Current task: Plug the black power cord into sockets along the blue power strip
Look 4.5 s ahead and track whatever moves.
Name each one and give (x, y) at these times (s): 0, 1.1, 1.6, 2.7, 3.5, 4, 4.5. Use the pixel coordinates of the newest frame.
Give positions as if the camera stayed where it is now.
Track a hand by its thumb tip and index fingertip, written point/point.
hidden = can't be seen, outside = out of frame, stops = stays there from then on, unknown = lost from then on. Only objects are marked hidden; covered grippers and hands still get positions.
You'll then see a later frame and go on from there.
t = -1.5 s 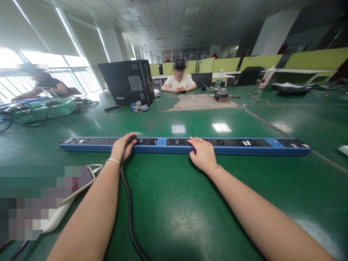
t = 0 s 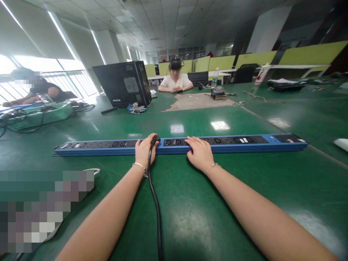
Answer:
black power cord: (156, 197) (155, 198) (153, 193) (185, 194) (186, 194) (189, 195) (191, 197)
left hand: (157, 141)/(157, 135) (160, 144)/(161, 138) (159, 139)/(159, 133) (188, 139)/(186, 135) (186, 141)/(189, 136) (185, 144)/(186, 138) (184, 147)/(183, 137)
right hand: (191, 150)/(185, 141) (191, 150)/(185, 140) (193, 150)/(188, 138) (194, 148)/(190, 134) (192, 147)/(189, 134) (189, 147)/(183, 136) (187, 145)/(182, 137)

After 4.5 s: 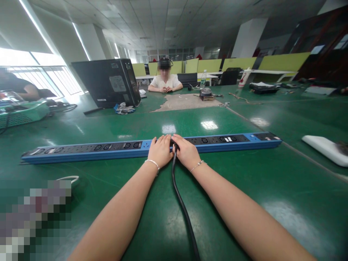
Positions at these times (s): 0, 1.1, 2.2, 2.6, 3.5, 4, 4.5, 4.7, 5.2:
black power cord: (179, 199) (198, 192) (235, 197) (234, 199) (276, 199) (273, 199) (272, 201) (278, 199) (285, 200)
left hand: (173, 148)/(172, 138) (179, 151)/(173, 139) stops
right hand: (175, 146)/(170, 138) (193, 129)/(191, 121) (216, 141)/(211, 134) (215, 142)/(212, 135) (250, 136)/(247, 130) (247, 137)/(243, 131) (246, 140)/(242, 133) (258, 134)/(255, 128) (257, 136)/(255, 131)

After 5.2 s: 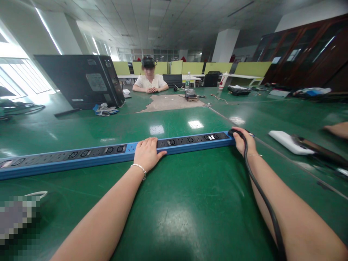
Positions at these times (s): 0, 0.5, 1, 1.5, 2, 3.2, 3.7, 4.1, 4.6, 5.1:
black power cord: (258, 187) (258, 188) (260, 187) (255, 190) (250, 194) (221, 192) (224, 191) (204, 193) (186, 197) (173, 198)
right hand: (234, 133)/(232, 129) (235, 135)/(233, 130) (240, 129)/(238, 125) (229, 133)/(226, 128) (226, 136)/(224, 131) (200, 138)/(197, 133) (207, 133)/(205, 127) (172, 139)/(170, 134) (160, 138)/(159, 135) (160, 139)/(160, 135)

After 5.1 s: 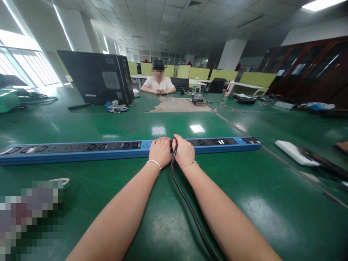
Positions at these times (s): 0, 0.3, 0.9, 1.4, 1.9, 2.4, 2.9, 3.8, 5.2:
left hand: (172, 145)/(171, 141) (173, 146)/(172, 136) (174, 149)/(175, 139) (174, 148)/(174, 138) (174, 148)/(175, 137) (173, 147)/(175, 139) (173, 146)/(174, 138) (173, 147)/(175, 136) (173, 144)/(180, 138)
right hand: (174, 139)/(173, 136) (175, 144)/(173, 137) (176, 150)/(175, 138) (177, 144)/(174, 138) (175, 144)/(173, 140) (174, 145)/(174, 138) (174, 144)/(173, 139) (173, 144)/(173, 139) (175, 152)/(176, 137)

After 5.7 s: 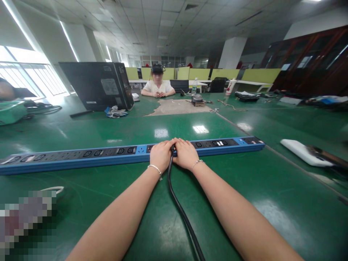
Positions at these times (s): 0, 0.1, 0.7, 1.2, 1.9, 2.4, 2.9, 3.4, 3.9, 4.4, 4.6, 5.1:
black power cord: (176, 200) (175, 200) (151, 199) (140, 207) (141, 208) (141, 207) (127, 205) (111, 211) (108, 213) stops
left hand: (169, 149)/(176, 142) (170, 147)/(175, 140) (146, 141)/(148, 134) (141, 146)/(143, 140) (146, 151)/(146, 144) (145, 150)/(146, 144) (114, 141)/(113, 134) (107, 149)/(109, 142) (111, 151)/(115, 145) stops
right hand: (171, 155)/(172, 141) (170, 156)/(172, 141) (168, 158)/(171, 141) (168, 158)/(171, 141) (168, 158)/(169, 142) (163, 161)/(157, 148) stops

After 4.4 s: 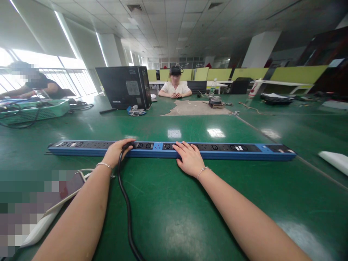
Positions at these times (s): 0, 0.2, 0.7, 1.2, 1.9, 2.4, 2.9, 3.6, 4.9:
black power cord: (127, 200) (128, 200) (127, 199) (146, 196) (146, 198) (149, 200) (149, 202) (174, 198) (185, 201)
left hand: (133, 147)/(135, 141) (133, 147)/(135, 141) (133, 146)/(133, 140) (152, 141)/(153, 134) (157, 145)/(161, 139) (160, 147)/(163, 141) (160, 148)/(162, 141) (186, 144)/(187, 137) (184, 149)/(185, 142)

